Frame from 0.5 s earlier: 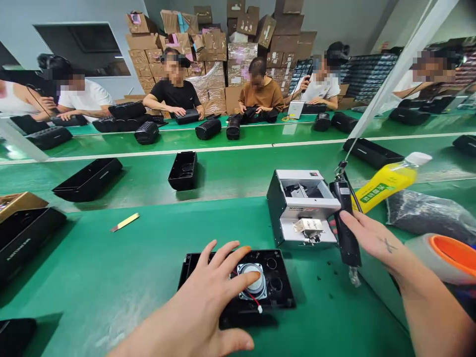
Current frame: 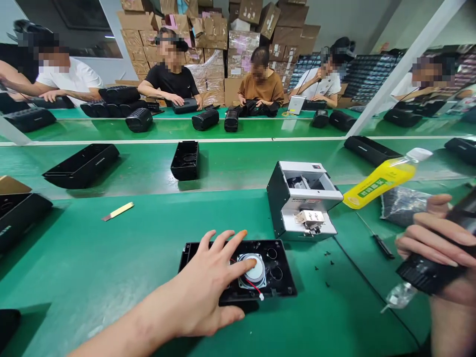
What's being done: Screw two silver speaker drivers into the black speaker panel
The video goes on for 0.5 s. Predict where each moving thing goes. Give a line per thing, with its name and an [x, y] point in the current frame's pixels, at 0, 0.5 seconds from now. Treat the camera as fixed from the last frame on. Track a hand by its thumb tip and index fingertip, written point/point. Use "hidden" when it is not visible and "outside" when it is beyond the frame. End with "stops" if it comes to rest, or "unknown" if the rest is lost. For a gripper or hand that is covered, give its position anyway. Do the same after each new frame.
black electric screwdriver: [372, 213] [450, 199]
left hand: [233, 312]/[256, 266] [229, 294]/[255, 266]

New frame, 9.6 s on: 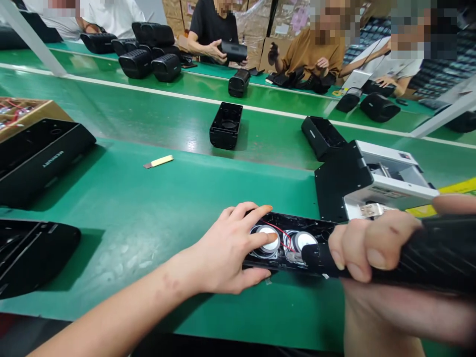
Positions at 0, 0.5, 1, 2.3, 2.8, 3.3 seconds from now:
black electric screwdriver: hidden hidden [382, 258] outside hidden hidden
black speaker panel with two silver drivers: [289, 245] [284, 243] [282, 242] hidden [283, 243] [277, 243]

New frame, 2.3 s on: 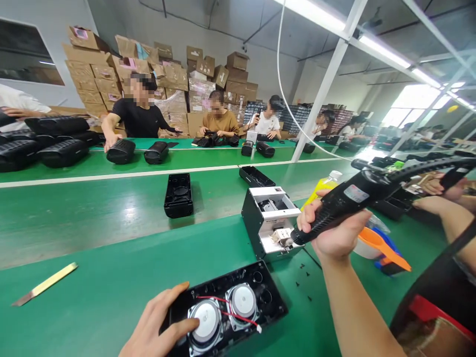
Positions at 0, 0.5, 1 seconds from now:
black speaker panel with two silver drivers: hidden [224, 320] [212, 328]

